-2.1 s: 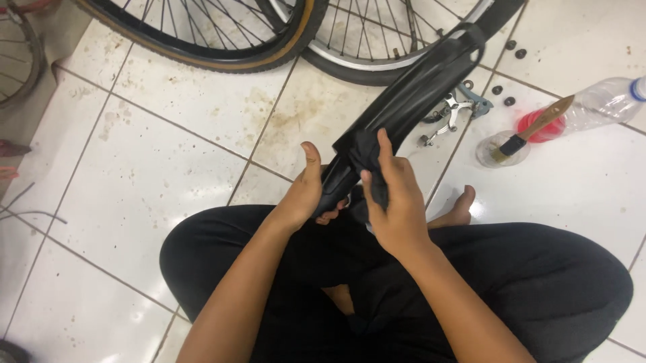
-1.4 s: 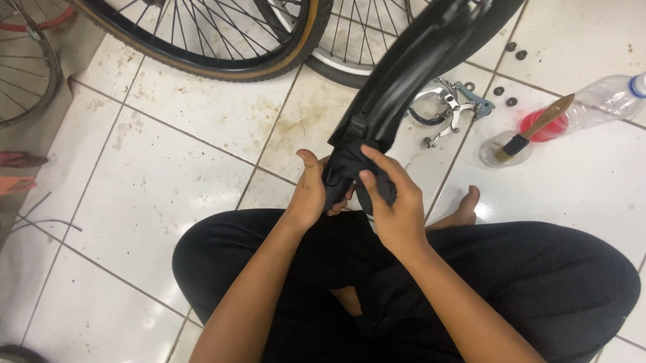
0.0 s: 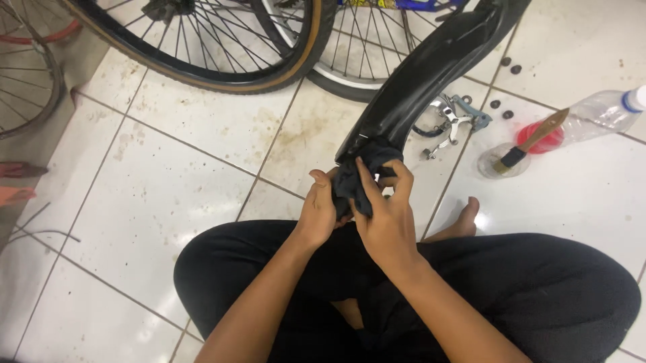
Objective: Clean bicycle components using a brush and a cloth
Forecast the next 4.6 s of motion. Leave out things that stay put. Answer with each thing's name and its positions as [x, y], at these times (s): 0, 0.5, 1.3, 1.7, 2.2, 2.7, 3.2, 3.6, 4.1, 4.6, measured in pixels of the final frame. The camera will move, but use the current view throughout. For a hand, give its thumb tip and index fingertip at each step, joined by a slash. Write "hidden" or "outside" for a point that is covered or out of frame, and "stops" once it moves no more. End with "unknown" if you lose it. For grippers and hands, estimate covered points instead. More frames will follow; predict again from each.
black plastic bicycle mudguard: [412, 91] [378, 96] [381, 92] [384, 97] [397, 105] [382, 96] [408, 100] [435, 124] [430, 151] [403, 161]
dark cleaning cloth: [359, 176] [343, 195] [350, 201] [347, 196] [348, 208] [347, 211] [356, 205] [393, 178] [384, 191] [442, 164]
left hand: [321, 166]/[360, 176] [306, 158]/[341, 156] [297, 164]/[350, 165] [307, 160]/[338, 158] [321, 161]/[344, 159] [303, 166]/[328, 165] [320, 165]/[342, 166] [362, 181]/[359, 196] [363, 210]/[348, 188] [356, 221]/[339, 198]
right hand: [358, 192]/[356, 163] [338, 213]/[336, 196] [357, 215]/[349, 190] [356, 213]/[342, 195] [344, 219]/[343, 206] [341, 223]/[343, 206] [351, 211]/[354, 199] [390, 182]/[398, 170] [387, 204]/[388, 182] [436, 184]/[451, 160]

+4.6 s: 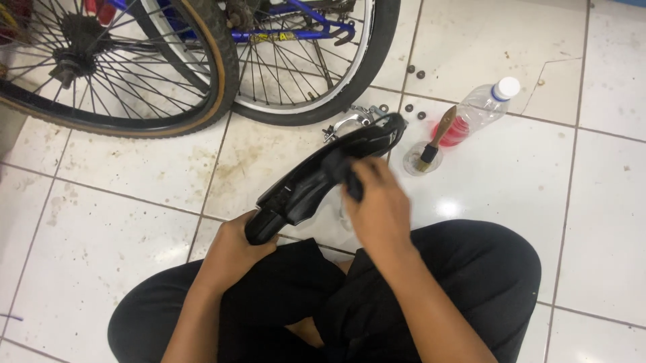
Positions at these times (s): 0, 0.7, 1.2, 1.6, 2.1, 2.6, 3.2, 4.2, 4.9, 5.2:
black plastic bicycle mudguard: [317, 175] [319, 175] [324, 181] [317, 184] [319, 188] [321, 188] [328, 183] [335, 159] [317, 138] [310, 153]
dark cleaning cloth: [344, 172] [384, 156] [384, 158] [369, 166] [354, 178] [361, 173] [394, 156] [313, 193] [302, 178] [269, 222]
left hand: [282, 241]/[267, 223] [270, 250]/[262, 246] [272, 252]/[271, 243] [271, 252]/[269, 246] [275, 253]/[272, 247] [274, 252]/[274, 247] [281, 251]/[275, 246] [305, 236]/[292, 232] [296, 229]/[284, 225] [295, 231]/[285, 226]
right hand: [345, 191]/[351, 167] [377, 162]/[392, 148] [374, 165]/[392, 146] [364, 180]/[377, 153] [350, 191]/[352, 166] [360, 187]/[363, 156] [398, 171]/[402, 137] [322, 203]/[314, 172] [308, 198]/[303, 160] [277, 240]/[264, 211]

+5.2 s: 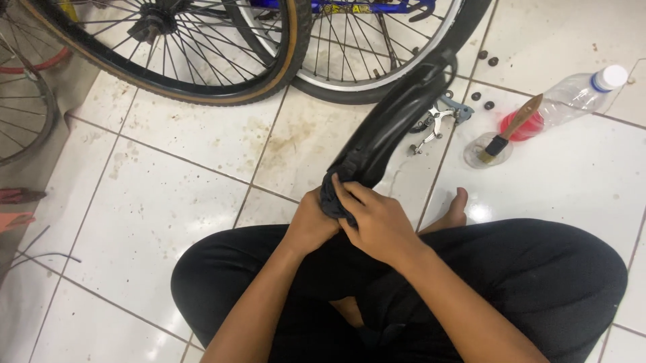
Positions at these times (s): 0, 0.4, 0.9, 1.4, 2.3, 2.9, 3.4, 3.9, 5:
black plastic bicycle mudguard: [384, 131] [385, 117] [388, 110] [381, 108] [378, 102] [367, 93] [355, 88] [340, 84] [395, 125]
dark cleaning cloth: [334, 197] [343, 188] [367, 168] [383, 166] [333, 220] [343, 214] [346, 205] [345, 201] [369, 181]
left hand: [357, 209]/[347, 204] [340, 194]/[346, 200] [304, 164]/[346, 208] [308, 153]/[348, 193] [304, 166]/[347, 167] [316, 172]/[343, 185] [309, 171]/[338, 173] [301, 162]/[333, 170] [334, 170]/[342, 219]
right hand: [340, 216]/[331, 185] [347, 215]/[347, 187] [377, 190]/[373, 161] [391, 190]/[386, 167] [340, 230]/[336, 223] [346, 216]/[336, 210] [350, 211]/[337, 205] [355, 206]/[338, 197] [378, 191]/[367, 167]

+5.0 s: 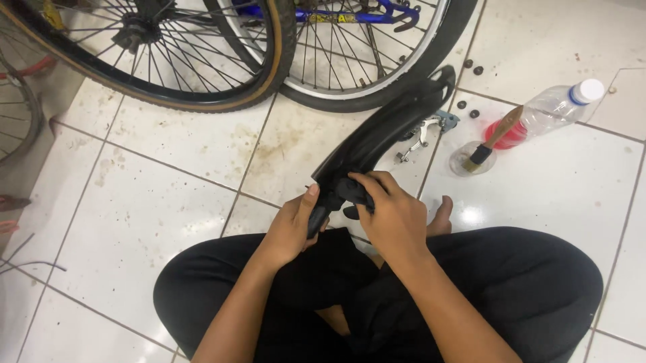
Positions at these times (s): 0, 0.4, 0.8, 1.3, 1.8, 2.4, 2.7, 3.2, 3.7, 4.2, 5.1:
black plastic bicycle mudguard: [376, 137] [369, 154] [379, 167] [364, 173] [368, 165] [367, 171] [368, 176] [387, 151] [372, 156] [363, 160] [357, 165]
dark cleaning cloth: [352, 192] [344, 201] [345, 206] [384, 173] [357, 180] [418, 146] [403, 149] [352, 176] [352, 188] [341, 193] [421, 145]
left hand: [316, 182]/[325, 230] [319, 186]/[324, 224] [322, 196]/[320, 236] [316, 196]/[312, 244] [312, 193]/[314, 244] [314, 195]/[315, 251] [321, 196]/[318, 254] [331, 180]/[331, 242] [320, 185]/[321, 223] [314, 187]/[312, 216] [303, 190]/[299, 234]
right hand: [361, 201]/[350, 177] [357, 211]/[342, 180] [360, 211]/[351, 190] [393, 176]/[390, 155] [382, 196]/[364, 161] [429, 163]/[429, 125] [399, 170]/[403, 133] [355, 190]/[348, 170] [365, 202]/[353, 168] [355, 207]/[344, 185] [428, 159]/[432, 130]

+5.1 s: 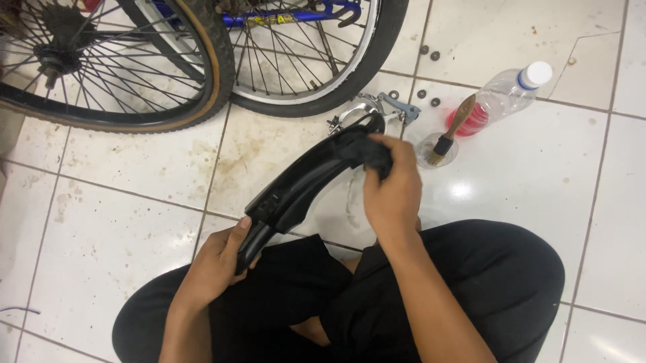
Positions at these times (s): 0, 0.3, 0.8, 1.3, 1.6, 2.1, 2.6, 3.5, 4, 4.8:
black plastic bicycle mudguard: [305, 182] [311, 187] [328, 161] [315, 135] [295, 125] [302, 136] [235, 153] [224, 186] [294, 234] [294, 285]
dark cleaning cloth: [366, 154] [385, 149] [322, 177] [286, 217] [278, 228] [271, 257] [242, 302] outside [279, 283] [349, 268]
left hand: [249, 217]/[250, 263] [249, 226]/[248, 273] [273, 208]/[283, 268] [262, 201]/[293, 234] [251, 208]/[283, 231] [248, 236]/[284, 264] [213, 261]/[260, 262] [193, 309]/[252, 284] [209, 318]/[252, 345] [217, 354]/outside
right hand: [377, 168]/[375, 138] [394, 160]/[395, 128] [345, 192]/[317, 158] [298, 225]/[275, 204] [295, 228]/[270, 207] [280, 254]/[258, 238] [251, 311]/[229, 286] outside/[188, 334] [282, 293]/[280, 264] [372, 281]/[347, 236]

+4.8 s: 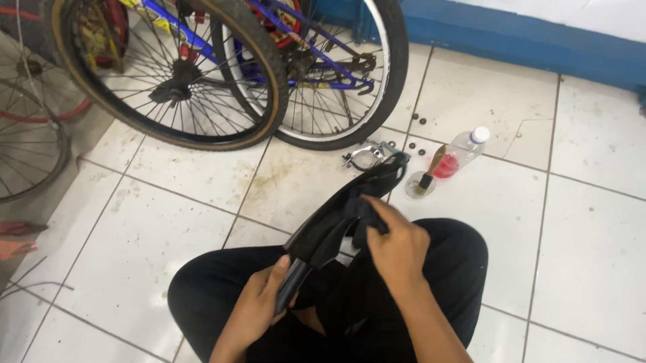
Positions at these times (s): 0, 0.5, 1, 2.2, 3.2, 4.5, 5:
black plastic bicycle mudguard: [334, 220] [325, 214] [318, 210] [324, 139] [279, 127] [311, 183] [318, 193]
dark cleaning cloth: [365, 217] [377, 181] [348, 175] [304, 190] [287, 214] [348, 176] [359, 152]
left hand: [286, 253]/[290, 300] [272, 240]/[277, 297] [277, 232]/[280, 281] [284, 188]/[305, 221] [258, 182]/[291, 199] [268, 212]/[276, 253] [274, 221]/[282, 266]
right hand: [378, 228]/[367, 195] [392, 197]/[378, 168] [361, 195]/[340, 169] [294, 194]/[295, 176] [289, 227]/[281, 204] [351, 199]/[336, 170] [370, 172]/[365, 139]

